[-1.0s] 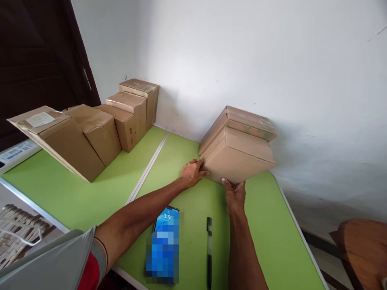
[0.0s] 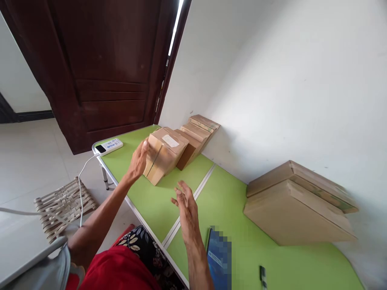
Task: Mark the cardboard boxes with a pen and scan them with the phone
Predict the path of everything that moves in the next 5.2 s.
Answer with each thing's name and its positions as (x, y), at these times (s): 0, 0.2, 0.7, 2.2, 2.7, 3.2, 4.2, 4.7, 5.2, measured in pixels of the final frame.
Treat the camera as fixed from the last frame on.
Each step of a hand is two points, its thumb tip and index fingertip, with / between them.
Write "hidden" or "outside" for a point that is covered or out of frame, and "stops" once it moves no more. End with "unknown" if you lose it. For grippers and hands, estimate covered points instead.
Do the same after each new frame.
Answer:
long cardboard box with white label: (161, 156) (174, 166) (180, 214) (155, 211) (187, 219) (197, 218) (212, 215) (226, 242) (210, 219)
left hand: (146, 141)/(154, 141) (153, 171)/(162, 162) (167, 214)/(169, 195) (130, 183)/(155, 198) (155, 178)/(173, 200) (165, 200)/(194, 237) (174, 264)/(168, 203) (211, 279)/(193, 180) (214, 253)/(195, 184)
right hand: (181, 191)/(179, 183) (200, 188)/(185, 175) (221, 239)/(195, 218) (221, 271)/(206, 248) (191, 268)/(214, 238) unknown

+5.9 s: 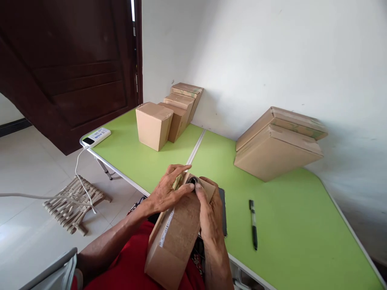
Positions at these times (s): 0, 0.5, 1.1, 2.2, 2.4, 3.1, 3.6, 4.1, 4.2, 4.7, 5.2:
long cardboard box with white label: (178, 230) (184, 247) (195, 246) (184, 245) (184, 245) (182, 237) (181, 236) (178, 235) (177, 236) (168, 258) (163, 264)
black and clear pen: (253, 224) (253, 224) (254, 220) (263, 231) (272, 233) (257, 204) (243, 213) stops
black smartphone: (222, 212) (222, 212) (222, 212) (222, 212) (222, 212) (222, 212) (222, 212) (215, 211) (220, 218) (209, 224) (190, 220)
left hand: (193, 184)/(195, 169) (195, 191)/(202, 177) (208, 219)/(214, 188) (202, 215)/(206, 184) (200, 215)/(204, 184) (192, 207)/(195, 178) (191, 207)/(193, 177) (191, 206)/(192, 176) (191, 207)/(191, 176) (194, 213)/(196, 177) (189, 220)/(195, 176)
right hand: (198, 181)/(199, 179) (201, 189)/(204, 184) (253, 230)/(253, 238) (219, 201)/(214, 201) (224, 202)/(219, 206) (247, 210)/(244, 217) (218, 212)/(232, 218) (209, 214)/(211, 219) (218, 219)/(217, 218) (194, 233)/(189, 215) (182, 236)/(183, 209)

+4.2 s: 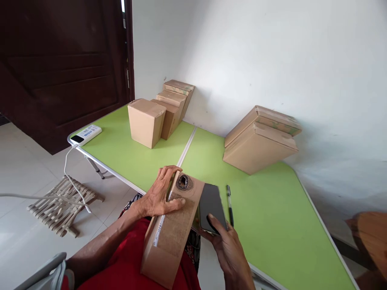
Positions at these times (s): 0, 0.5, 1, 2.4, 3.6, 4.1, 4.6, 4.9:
long cardboard box with white label: (171, 230) (163, 250) (159, 256) (167, 229) (314, 184) (271, 151) (265, 152) (265, 152)
black smartphone: (212, 209) hidden (186, 215) (203, 198) (203, 193) stops
left hand: (183, 201)/(183, 172) (187, 207)/(188, 173) (182, 214)/(187, 172) (175, 193)/(174, 169) (237, 157)/(237, 164) (248, 165)/(241, 159) (158, 102)/(129, 90) (134, 112)/(131, 109)
right hand: (208, 211)/(208, 210) (187, 226)/(182, 209) (176, 229)/(176, 203) (205, 201)/(205, 207) (270, 185)/(281, 181) (250, 165)/(259, 172) (236, 168)/(250, 166) (181, 145)/(179, 147)

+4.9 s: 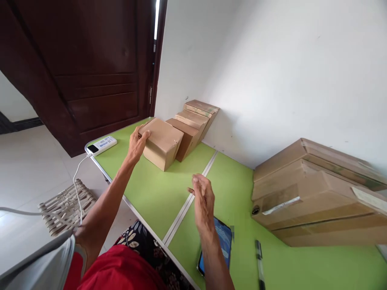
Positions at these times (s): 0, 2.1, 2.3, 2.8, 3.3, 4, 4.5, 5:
taped cardboard box with torn corner: (161, 143) (166, 217) (170, 231) (160, 250) (160, 259) (165, 267) (168, 263) (168, 259)
black and clear pen: (260, 266) (260, 266) (260, 266) (260, 266) (260, 266) (260, 266) (258, 267) outside
left hand: (149, 131)/(147, 127) (130, 181)/(160, 177) (140, 209)/(160, 180) (151, 220)/(173, 202) (177, 223)/(173, 218) (184, 223)/(196, 224) (177, 249)/(191, 211) (173, 247)/(186, 205)
right hand: (196, 178)/(194, 176) (178, 253)/(185, 227) (179, 261)/(186, 229) (192, 256)/(191, 228) (193, 241)/(187, 237) (206, 246)/(189, 247) (267, 286)/outside outside

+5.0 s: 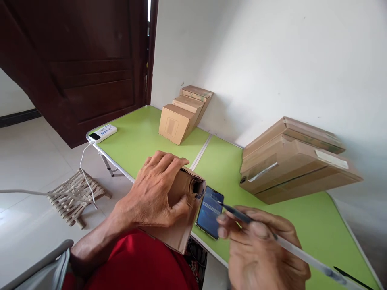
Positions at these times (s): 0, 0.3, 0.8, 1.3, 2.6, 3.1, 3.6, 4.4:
black and clear pen: (287, 246) (263, 234) (267, 237) (254, 211) (229, 218) stops
black smartphone: (210, 212) (210, 212) (210, 212) (210, 212) (212, 209) (217, 214) (232, 221) hidden
left hand: (181, 197)/(190, 168) (183, 196)/(189, 170) (182, 196)/(190, 173) (182, 197)/(189, 174) (182, 197)/(188, 175) (184, 190)/(187, 165) (187, 194)/(189, 172) (183, 194)/(188, 170)
right hand: (249, 216)/(246, 216) (212, 195)/(215, 192) (213, 204)/(210, 207) (241, 218)/(240, 223) (198, 217)/(216, 221) (214, 219)/(215, 212) unknown

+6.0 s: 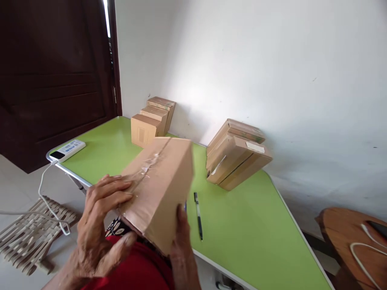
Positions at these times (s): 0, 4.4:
taped cardboard box with torn corner: (157, 189) (235, 187)
small brown printed cardboard box: (145, 130) (146, 179)
left hand: (135, 220)/(137, 193) (127, 182)/(125, 163)
right hand: (180, 202)/(164, 199) (160, 193)/(164, 178)

